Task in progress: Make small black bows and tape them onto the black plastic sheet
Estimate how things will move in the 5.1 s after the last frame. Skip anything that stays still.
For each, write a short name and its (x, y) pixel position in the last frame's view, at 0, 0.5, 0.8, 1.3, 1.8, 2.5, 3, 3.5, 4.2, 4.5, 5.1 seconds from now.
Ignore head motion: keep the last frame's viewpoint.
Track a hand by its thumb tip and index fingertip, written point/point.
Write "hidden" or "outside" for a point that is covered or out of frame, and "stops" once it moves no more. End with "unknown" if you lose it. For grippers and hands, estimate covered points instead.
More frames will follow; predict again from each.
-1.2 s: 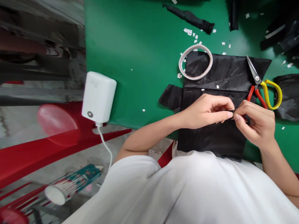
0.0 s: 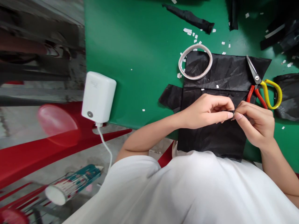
small black ribbon bow: (233, 113) (233, 113) (233, 113) (234, 113) (233, 113) (233, 115) (233, 116) (232, 107) (229, 86) (229, 86) (233, 100)
small black ribbon piece: hidden hidden hidden hidden hidden hidden hidden hidden (230, 101) (229, 101) (240, 98)
left hand: (235, 118)/(230, 118) (235, 118)/(229, 119) (235, 118)/(230, 119) (237, 118)/(230, 119) (236, 118)/(229, 119) (235, 120)/(229, 121) (235, 120)/(229, 121) (237, 110)/(228, 111) (229, 85)/(225, 90) (231, 87)/(225, 90) (237, 105)/(226, 104)
right hand: (234, 117)/(237, 123) (232, 118)/(235, 123) (233, 117)/(236, 124) (234, 116)/(237, 124) (232, 117)/(236, 124) (233, 118)/(236, 125) (233, 118)/(237, 125) (237, 114)/(240, 122) (233, 108)/(230, 107) (231, 106)/(227, 103) (244, 106)/(240, 99)

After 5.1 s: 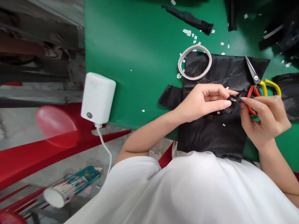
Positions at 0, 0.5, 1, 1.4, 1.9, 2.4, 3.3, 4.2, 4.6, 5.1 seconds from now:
small black ribbon bow: (232, 100) (235, 105) (231, 96) (234, 102) (234, 105) (235, 106) (231, 108) (235, 106) (232, 105) (235, 94)
small black ribbon piece: (240, 98) (242, 99) (244, 100) (231, 114) (237, 107) hidden hidden hidden hidden hidden
left hand: (236, 105)/(225, 104) (238, 110)/(228, 109) (231, 101)/(225, 102) (232, 105)/(231, 106) (232, 108)/(231, 109) (230, 108)/(230, 110) (226, 107)/(229, 111) (229, 113)/(241, 104) (231, 109)/(238, 105) (213, 83)/(220, 74)
right hand: (243, 106)/(239, 99) (240, 104)/(243, 99) (246, 104)/(249, 103) (231, 117)/(233, 117) (234, 110)/(238, 111) (233, 110)/(240, 110) (230, 110)/(231, 113) (238, 113)/(236, 113) (235, 110)/(235, 108) (239, 102)/(238, 100)

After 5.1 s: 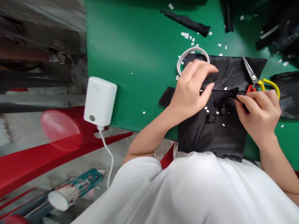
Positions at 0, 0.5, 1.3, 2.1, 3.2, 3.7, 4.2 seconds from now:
white tape roll: (193, 63) (193, 62) (215, 61) (219, 61) (222, 64) (223, 62) (224, 60)
red and yellow handled scissors: (256, 85) (256, 85) (257, 86) (253, 93) (248, 97) stops
left hand: (212, 84)/(218, 74) (205, 75)/(208, 68) (221, 84)/(221, 71) (221, 84)/(217, 79) (222, 87)/(224, 86) (221, 88)/(225, 88) (220, 87)/(226, 89)
right hand: (237, 102)/(237, 99) (234, 104)/(235, 99) (252, 99)/(262, 88) (237, 101)/(252, 94) (244, 99)/(250, 93) (246, 99)/(251, 95) (244, 99)/(251, 96)

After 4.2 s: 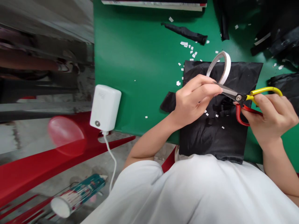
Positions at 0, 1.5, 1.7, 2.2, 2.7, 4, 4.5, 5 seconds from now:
white tape roll: (219, 68) (194, 71) stops
red and yellow handled scissors: (245, 100) (248, 89) stops
small black ribbon bow: (227, 102) (227, 102) (227, 102) (227, 102) (227, 102) (224, 106) stops
left hand: (217, 92)/(222, 93) (214, 88)/(213, 87) (221, 96)/(219, 94) (227, 109)/(227, 104) (221, 100)/(224, 96) (227, 110)/(231, 106) (226, 107)/(226, 105) (225, 107)/(226, 106)
right hand: (242, 102)/(248, 99) (247, 98)/(253, 88) (240, 104)/(240, 95) (232, 108)/(228, 108) (244, 102)/(243, 104) (233, 111)/(234, 111) (231, 112)/(235, 115) (229, 111)/(230, 113)

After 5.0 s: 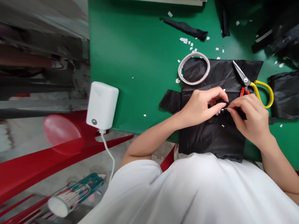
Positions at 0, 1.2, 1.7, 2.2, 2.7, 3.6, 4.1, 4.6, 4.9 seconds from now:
left hand: (225, 105)/(226, 104) (224, 110)/(225, 103) (226, 116)/(226, 105) (227, 115)/(226, 106) (226, 114)/(226, 103) (227, 117)/(225, 104) stops
right hand: (229, 109)/(230, 111) (226, 112)/(226, 113) (230, 111)/(232, 117) (230, 110)/(231, 116) (231, 109)/(233, 111) (229, 115)/(229, 121) (229, 116)/(231, 123) stops

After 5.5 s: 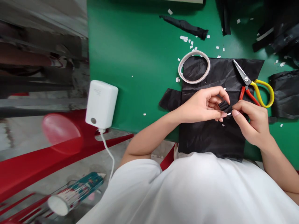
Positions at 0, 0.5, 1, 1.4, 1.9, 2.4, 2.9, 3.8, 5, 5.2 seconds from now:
small black ribbon bow: (225, 107) (228, 106) (229, 106) (228, 108) (236, 105) (233, 104) (233, 104) (234, 105) (229, 106) (229, 106)
left hand: (228, 118)/(227, 104) (232, 117)/(227, 102) (232, 118)/(226, 102) (228, 115)/(227, 104) (231, 113)/(224, 114) (229, 109)/(224, 114) (230, 110)/(225, 115) (229, 109)/(223, 117) (227, 112)/(221, 119) (227, 111)/(220, 118)

